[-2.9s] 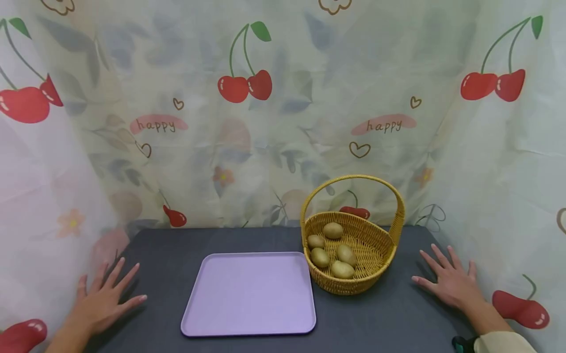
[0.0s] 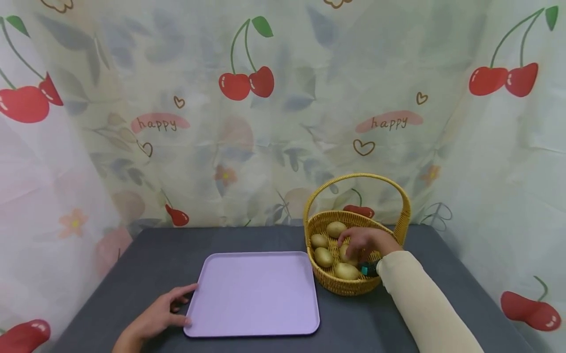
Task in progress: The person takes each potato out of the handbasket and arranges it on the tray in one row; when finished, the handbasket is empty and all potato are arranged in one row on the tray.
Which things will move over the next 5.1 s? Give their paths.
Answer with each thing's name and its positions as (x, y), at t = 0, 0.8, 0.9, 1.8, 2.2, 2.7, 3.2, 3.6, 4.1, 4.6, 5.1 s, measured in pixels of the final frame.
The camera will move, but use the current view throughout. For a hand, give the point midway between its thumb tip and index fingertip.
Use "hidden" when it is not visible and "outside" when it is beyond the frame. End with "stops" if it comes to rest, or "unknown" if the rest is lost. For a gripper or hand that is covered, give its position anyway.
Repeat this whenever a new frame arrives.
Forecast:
large oval potato: (348, 254) (345, 243) (342, 245) (288, 283) (262, 288) (239, 283) (215, 284) (209, 285) stops
right hand: (340, 249) (339, 236) (334, 239) (284, 276) (259, 284) (236, 279) (215, 279) (210, 278) (208, 279) (211, 280) (222, 287)

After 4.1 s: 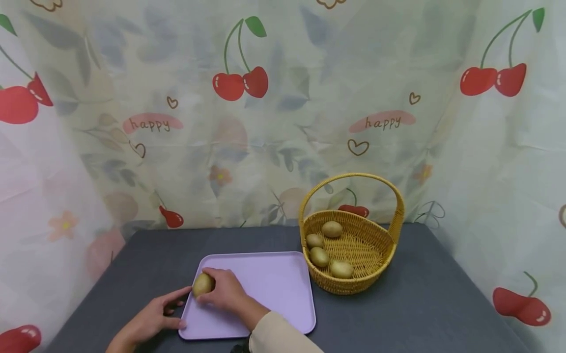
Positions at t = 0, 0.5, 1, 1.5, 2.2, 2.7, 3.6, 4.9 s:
yellowish oval potato: (318, 257) (318, 257) (318, 257) (318, 257) (318, 257) (318, 257) (320, 257) (319, 242)
right hand: (203, 281) (206, 282) (217, 289) (245, 282) (295, 237) (320, 219) (312, 248) (315, 242)

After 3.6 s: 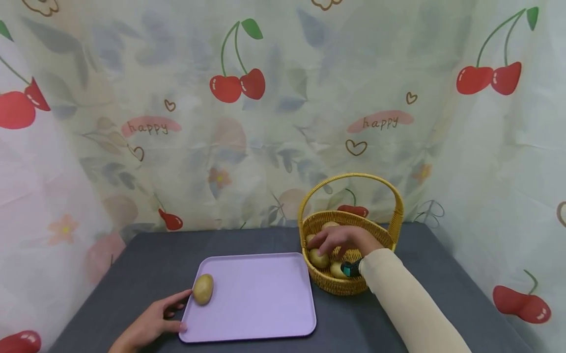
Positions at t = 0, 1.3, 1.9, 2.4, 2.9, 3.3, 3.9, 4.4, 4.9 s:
yellowish oval potato: (319, 258) (319, 243) (302, 254) (276, 258) (253, 268) (240, 277) (223, 287) stops
right hand: (312, 249) (314, 242) (299, 251) (274, 255) (250, 265) (238, 272) (223, 283) stops

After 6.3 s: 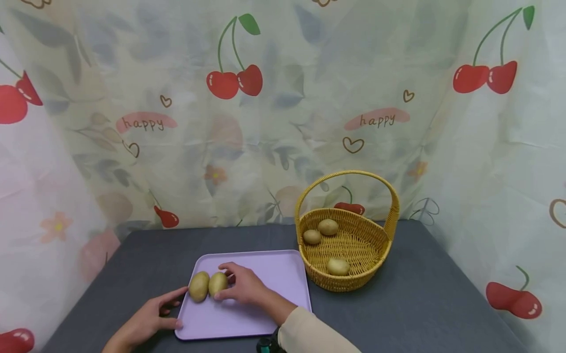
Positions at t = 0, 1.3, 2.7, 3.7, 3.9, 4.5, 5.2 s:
small brown potato: (311, 236) hidden (311, 235) (317, 238) (317, 232) (309, 239) (279, 258)
right hand: (220, 278) (289, 241) (305, 233) (314, 239) (314, 232) (305, 239) (274, 259)

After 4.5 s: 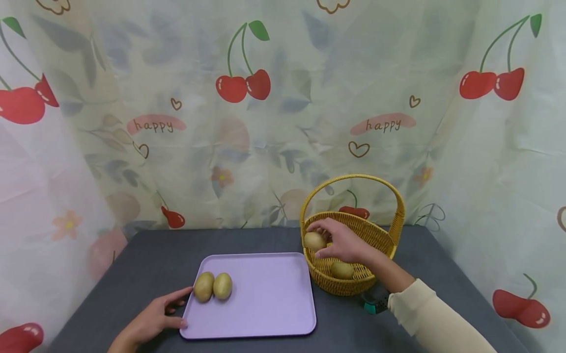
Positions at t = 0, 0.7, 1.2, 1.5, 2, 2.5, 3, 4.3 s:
small brown potato: (314, 241) (284, 260) (257, 277) (249, 282) (243, 284) stops
right hand: (310, 241) (279, 260) (254, 273) (247, 278) (241, 280) (241, 278) (257, 278) (331, 223)

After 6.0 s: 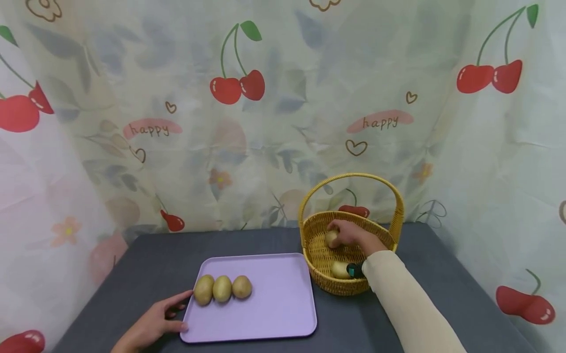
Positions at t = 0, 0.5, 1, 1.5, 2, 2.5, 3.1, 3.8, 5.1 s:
round brown potato: (333, 238) (335, 237) (333, 240) (314, 253) (280, 273) (265, 281) (261, 284) stops
right hand: (328, 236) (329, 236) (327, 239) (309, 251) (276, 269) (261, 276) (259, 279) (262, 276) (324, 258)

